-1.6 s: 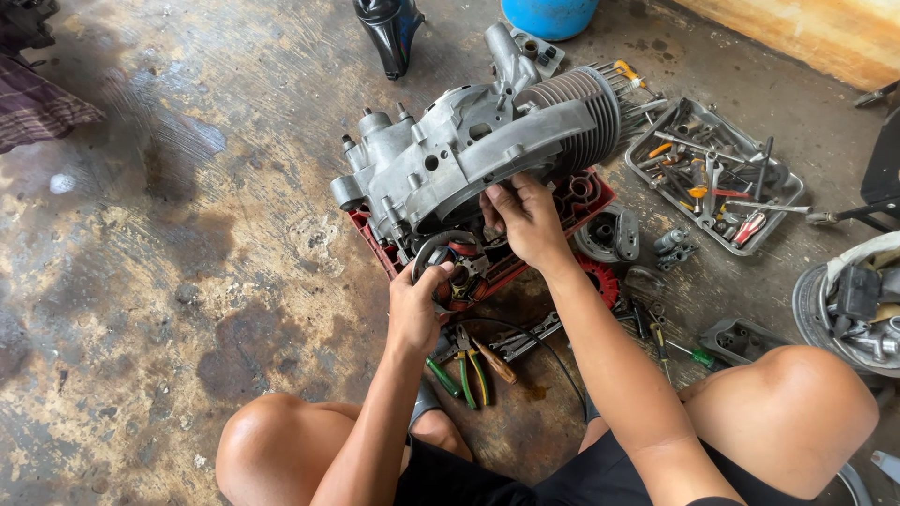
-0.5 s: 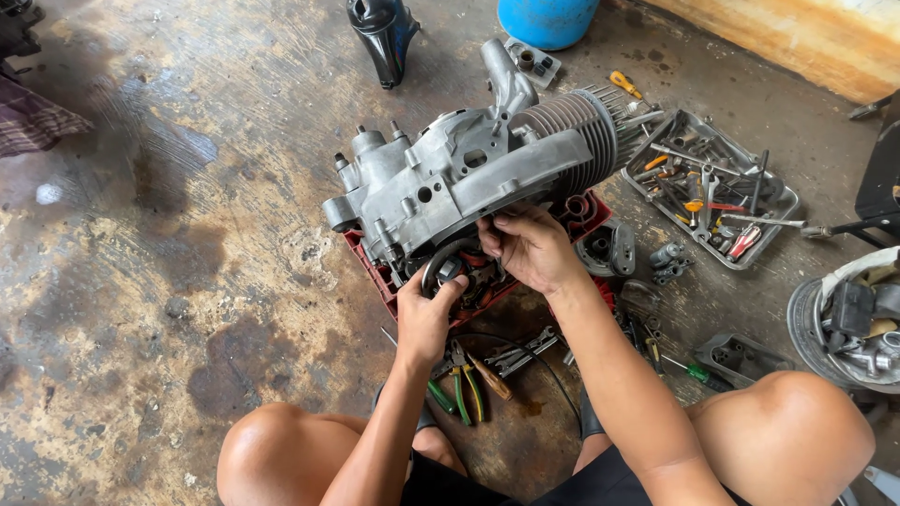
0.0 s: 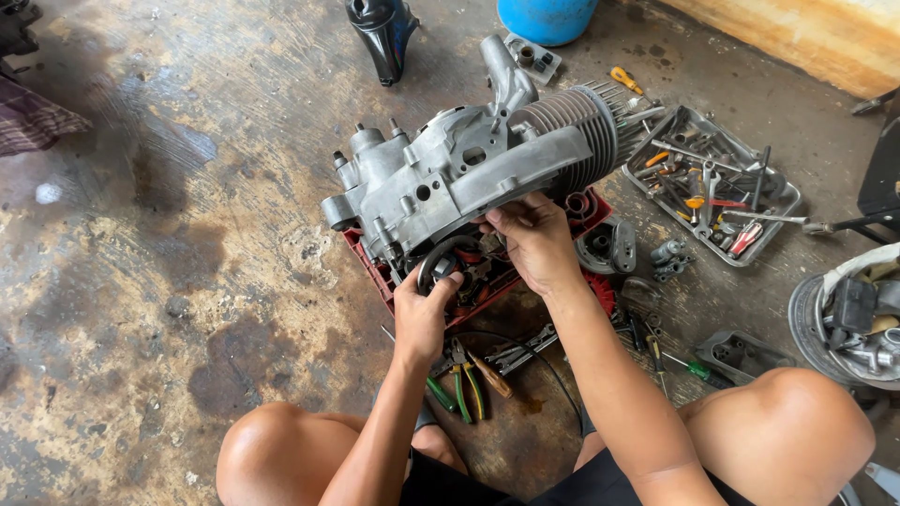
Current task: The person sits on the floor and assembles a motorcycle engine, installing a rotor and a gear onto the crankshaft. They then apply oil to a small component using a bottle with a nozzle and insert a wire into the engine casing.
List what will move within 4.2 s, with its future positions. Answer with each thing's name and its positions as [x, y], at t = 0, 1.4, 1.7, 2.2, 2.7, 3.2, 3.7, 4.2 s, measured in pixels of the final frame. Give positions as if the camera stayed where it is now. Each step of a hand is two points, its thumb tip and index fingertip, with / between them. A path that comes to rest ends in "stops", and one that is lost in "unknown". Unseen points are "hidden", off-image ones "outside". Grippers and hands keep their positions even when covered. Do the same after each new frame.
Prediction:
round stator plate with copper coils and wire lead: [456, 267] [448, 282] [477, 291] [493, 282] [505, 272] [498, 257] [495, 235] [496, 236]
left hand: [460, 278]/[455, 277] [458, 284]/[453, 289] [476, 293]/[469, 294] [487, 284]/[479, 285] [500, 276]/[490, 272] [478, 254]/[484, 247] [466, 239]/[471, 226] [466, 244]/[470, 238]
right hand: [490, 213]/[494, 198] [477, 218]/[465, 211] [500, 212]/[493, 208] [602, 213]/[594, 188] [487, 318]/[537, 232] [496, 305]/[523, 226] [496, 269]/[528, 229] [474, 252]/[531, 226]

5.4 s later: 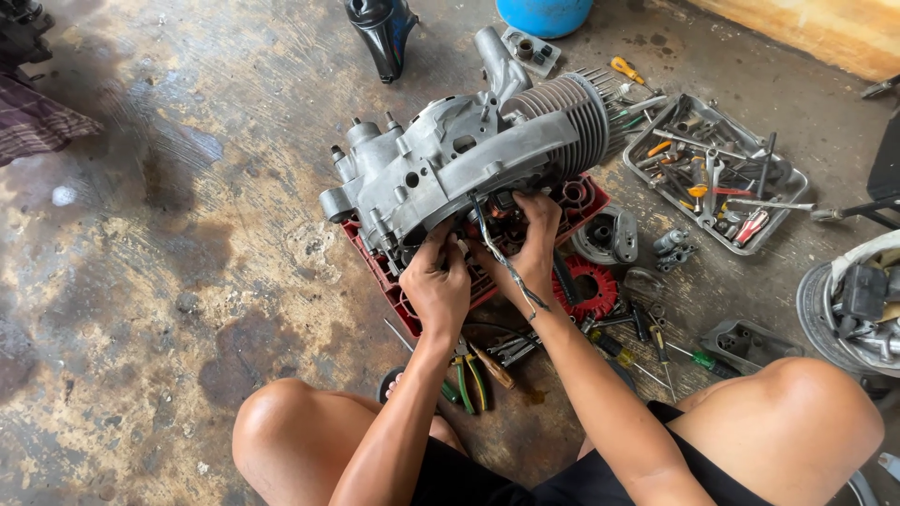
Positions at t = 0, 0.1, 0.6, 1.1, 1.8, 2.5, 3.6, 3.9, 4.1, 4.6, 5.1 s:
left hand: [449, 241]/[451, 223] [447, 241]/[451, 221] [436, 253]/[437, 244] [448, 234]/[439, 231] [450, 229]/[423, 237] [448, 219]/[425, 237] [456, 221]/[460, 230] [452, 229]/[469, 228] [453, 226]/[471, 225] stops
right hand: [474, 235]/[516, 192] [475, 237]/[515, 193] [468, 234]/[515, 190] [469, 229]/[508, 189] [462, 230]/[504, 195] [463, 229]/[504, 194] [465, 229]/[495, 189] [464, 230]/[497, 187] [464, 232]/[500, 187] [470, 227]/[509, 180] [472, 231]/[511, 186]

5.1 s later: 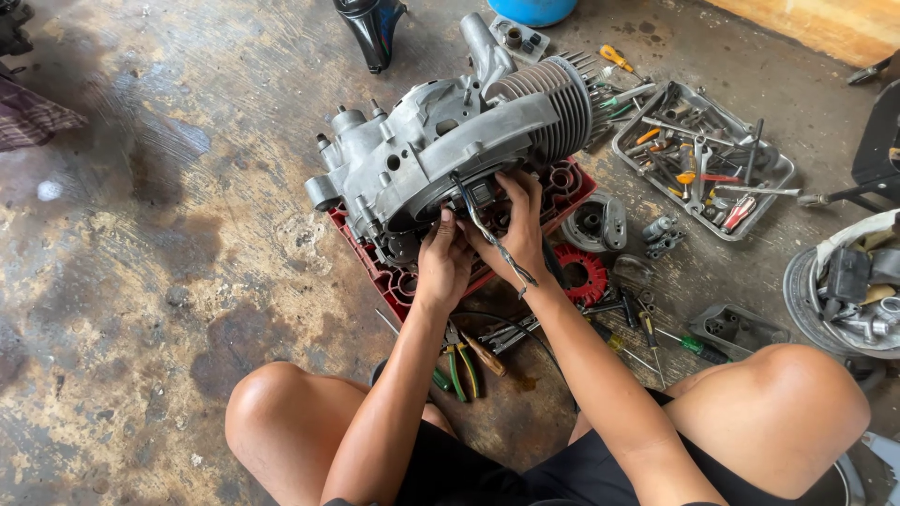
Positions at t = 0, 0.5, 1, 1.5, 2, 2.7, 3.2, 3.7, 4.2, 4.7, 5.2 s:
left hand: [448, 215]/[461, 209] [451, 213]/[452, 217] [457, 213]/[450, 216] [451, 216]/[450, 221] [451, 213]/[453, 221] [437, 217]/[450, 223] [500, 258]/[512, 261] [565, 286]/[577, 290] [564, 268]/[568, 271] [557, 261]/[568, 262] [557, 254]/[565, 254]
right hand: [461, 217]/[498, 171] [472, 220]/[503, 180] [479, 223]/[508, 190] [479, 223]/[511, 196] [489, 223]/[519, 202] [497, 224]/[524, 199] [637, 169]/[615, 168] [691, 187]/[680, 186] [593, 212]/[590, 203] [567, 222]/[567, 221] [581, 223]/[581, 216]

